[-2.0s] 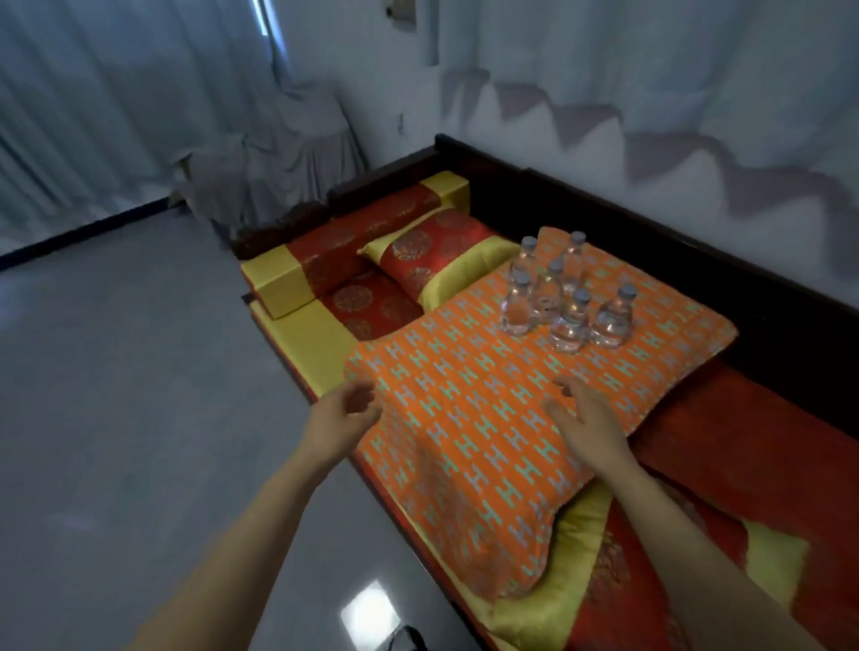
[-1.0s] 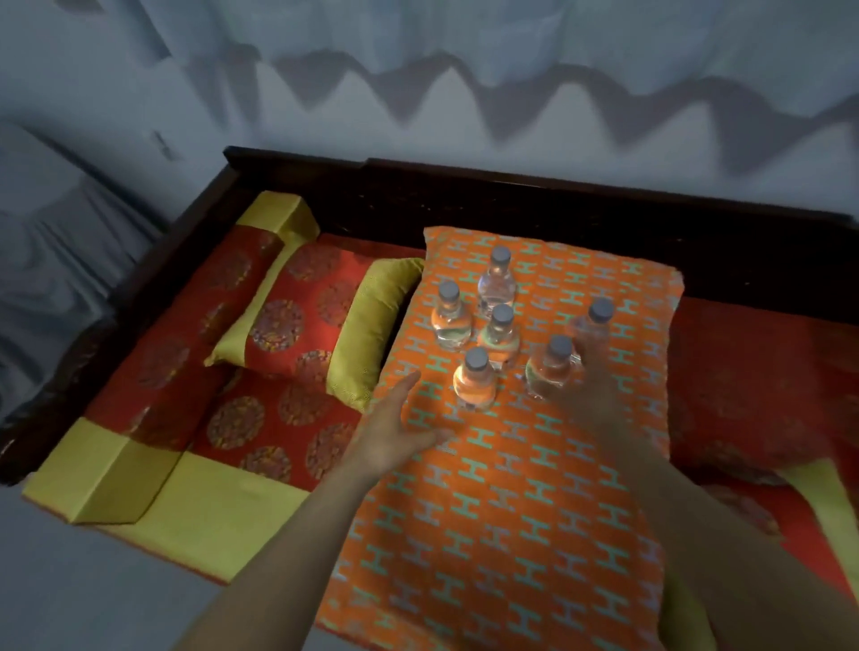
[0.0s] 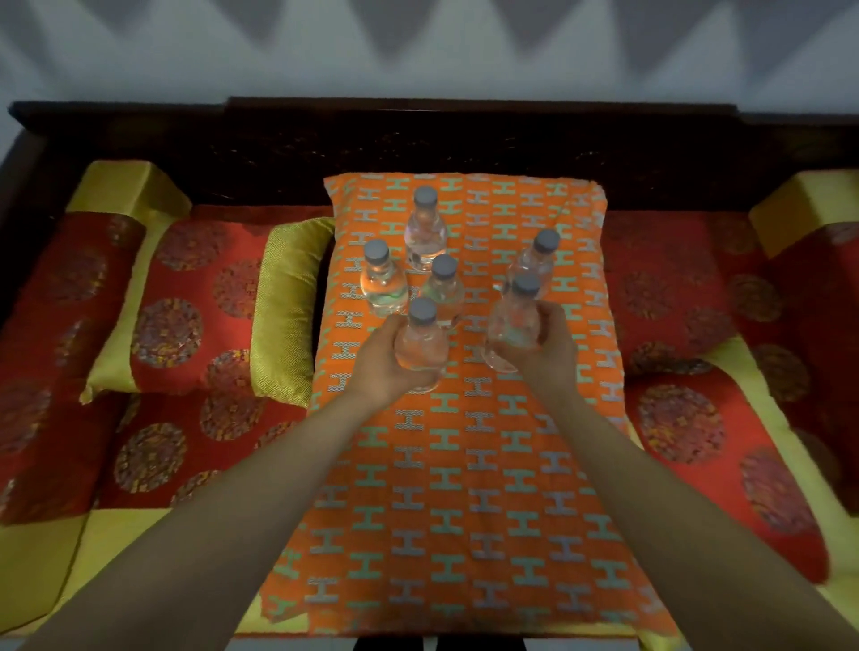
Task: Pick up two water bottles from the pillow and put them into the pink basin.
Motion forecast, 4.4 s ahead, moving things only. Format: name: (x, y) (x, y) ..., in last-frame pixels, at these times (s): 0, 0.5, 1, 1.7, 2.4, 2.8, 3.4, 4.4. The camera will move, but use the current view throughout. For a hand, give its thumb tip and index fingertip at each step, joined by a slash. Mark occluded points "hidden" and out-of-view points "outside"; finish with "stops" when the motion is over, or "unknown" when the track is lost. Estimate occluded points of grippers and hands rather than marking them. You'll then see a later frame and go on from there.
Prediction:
clear water bottle with grey cap: (421, 346) (489, 337) outside outside outside outside outside outside
clear water bottle with grey cap: (514, 323) (695, 408) outside hidden hidden hidden outside outside
left hand: (446, 377)/(421, 328) (514, 383)/(489, 328) outside unknown
right hand: (487, 341)/(524, 309) (662, 423)/(726, 393) outside unknown

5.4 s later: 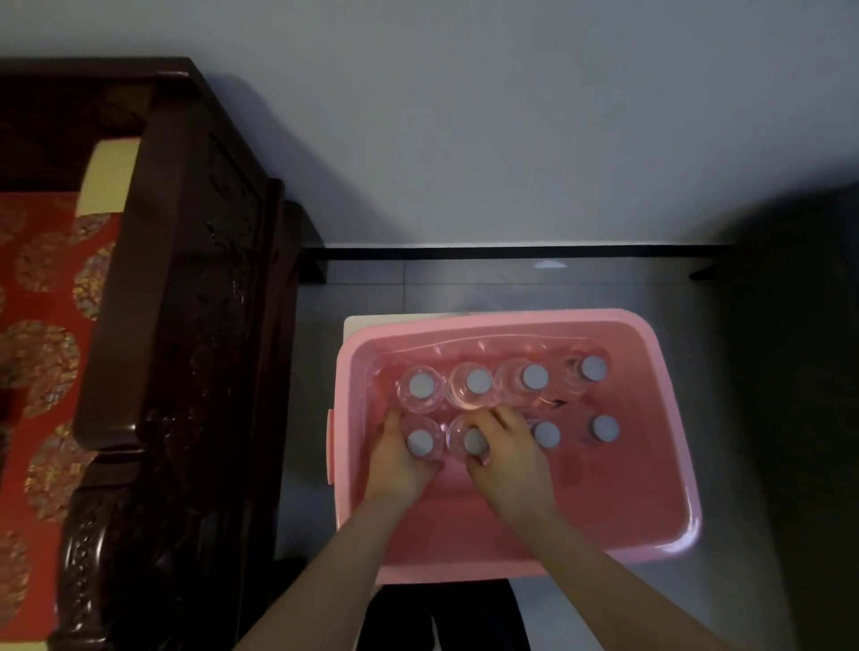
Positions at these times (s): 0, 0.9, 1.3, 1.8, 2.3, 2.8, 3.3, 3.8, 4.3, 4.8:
left hand: (441, 464)/(415, 420) (443, 435)/(437, 385) (5, 487)/outside unknown
right hand: (476, 459)/(466, 433) (517, 402)/(504, 372) (247, 405)/(283, 298) unknown

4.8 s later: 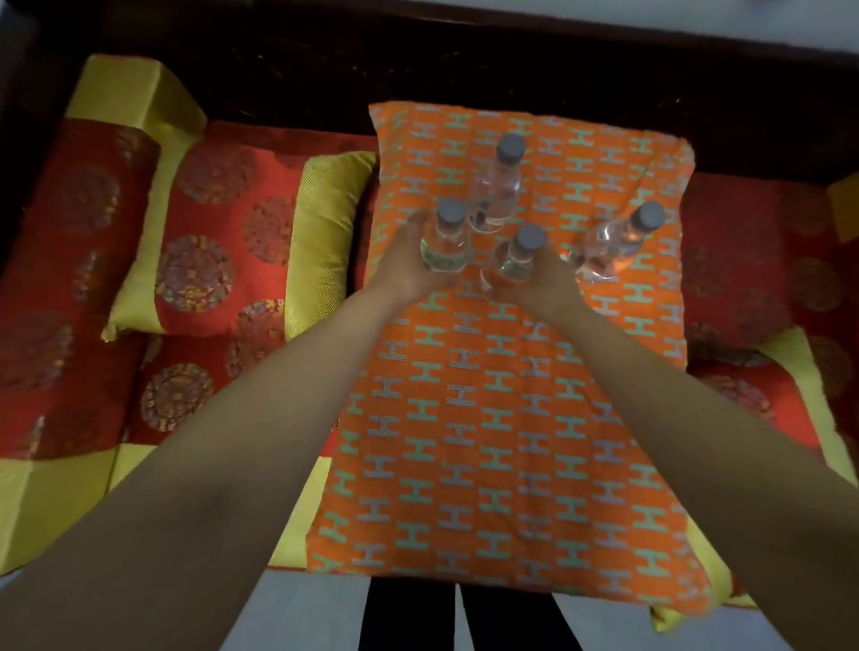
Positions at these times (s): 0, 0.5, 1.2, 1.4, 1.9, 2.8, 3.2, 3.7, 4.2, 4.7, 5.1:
clear water bottle with grey cap: (446, 239) (440, 242) (560, 199) (676, 242) outside outside outside outside outside outside outside
clear water bottle with grey cap: (511, 263) (515, 267) (722, 265) outside outside outside outside outside outside outside outside
left hand: (465, 277)/(429, 213) (464, 270)/(437, 226) (604, 250)/(587, 188) (735, 311)/(709, 240) outside outside outside outside outside outside outside
right hand: (482, 296)/(507, 255) (488, 282)/(520, 247) (692, 289)/(731, 256) (843, 367)/outside outside outside outside outside outside outside outside

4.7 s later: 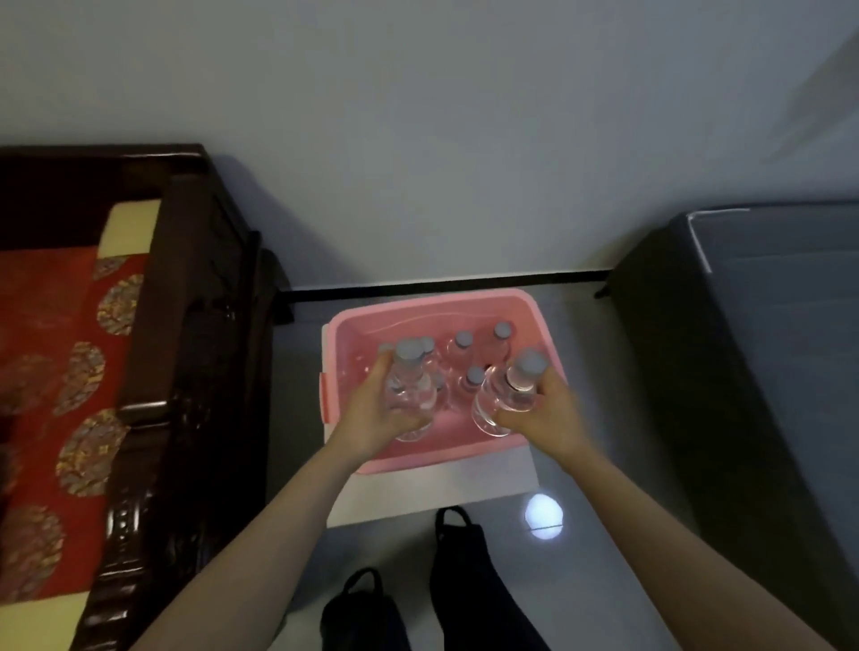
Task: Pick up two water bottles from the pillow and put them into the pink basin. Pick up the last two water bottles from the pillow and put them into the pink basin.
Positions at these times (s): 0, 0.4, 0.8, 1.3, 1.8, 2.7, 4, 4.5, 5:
clear water bottle with grey cap: (409, 392) (430, 399) (433, 415) (430, 421) (448, 419) (470, 407) hidden hidden hidden
left hand: (436, 417)/(413, 354) (455, 417)/(427, 378) (445, 428)/(442, 408) (438, 432)/(439, 419) (436, 424)/(449, 422) (475, 410)/(461, 376) unknown
right hand: (486, 413)/(505, 371) (505, 410)/(516, 397) (525, 409)/(517, 418) (504, 406)/(497, 400) (508, 409)/(503, 393) (521, 390)/(514, 368) outside unknown

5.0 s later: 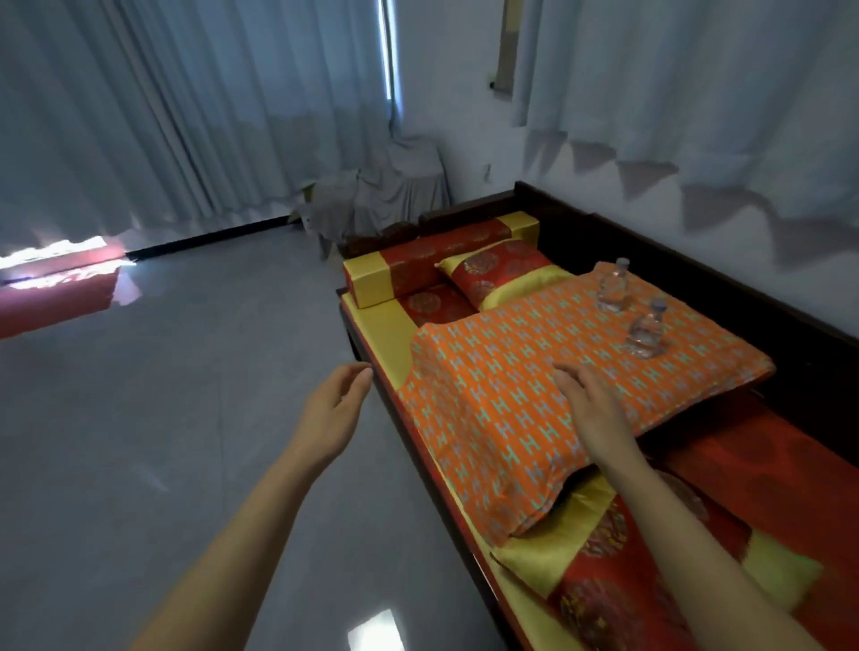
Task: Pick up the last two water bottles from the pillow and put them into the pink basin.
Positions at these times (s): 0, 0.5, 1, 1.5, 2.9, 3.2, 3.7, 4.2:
clear water bottle with grey cap: (615, 286) (615, 286) (615, 286) (615, 286) (596, 273) (647, 280) (774, 450) outside
clear water bottle with grey cap: (647, 330) (647, 330) (647, 330) (647, 330) (653, 325) (704, 365) outside outside
left hand: (370, 368)/(373, 363) (410, 271)/(417, 277) (478, 253)/(477, 254) (566, 261)/(568, 247) (587, 275)/(603, 263) (635, 280)/(653, 271) (740, 465)/(796, 449) outside
right hand: (556, 370)/(546, 364) (540, 301)/(544, 305) (580, 310)/(599, 301) (614, 293)/(659, 290) (633, 302)/(668, 307) (676, 338)/(728, 337) (831, 622)/outside unknown

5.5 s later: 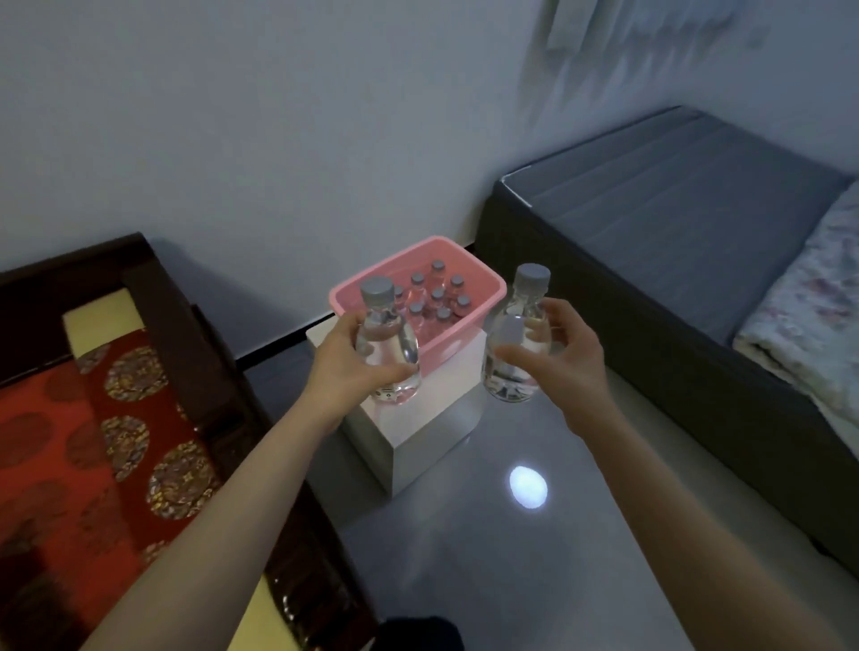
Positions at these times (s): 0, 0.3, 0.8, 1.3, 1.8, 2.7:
clear water bottle with grey cap: (387, 344) (395, 289) (391, 247) (396, 278) (392, 289) (408, 316)
clear water bottle with grey cap: (518, 337) (481, 276) (446, 238) (422, 298) (419, 324) (421, 323)
left hand: (416, 370)/(386, 322) (420, 313)/(388, 272) (413, 267)/(385, 241) (415, 297)/(392, 287) (403, 314)/(394, 300) (393, 337)/(400, 335)
right hand: (494, 345)/(523, 305) (467, 292)/(481, 254) (440, 252)/(442, 220) (421, 316)/(413, 296) (432, 323)/(428, 326) (444, 304)/(438, 306)

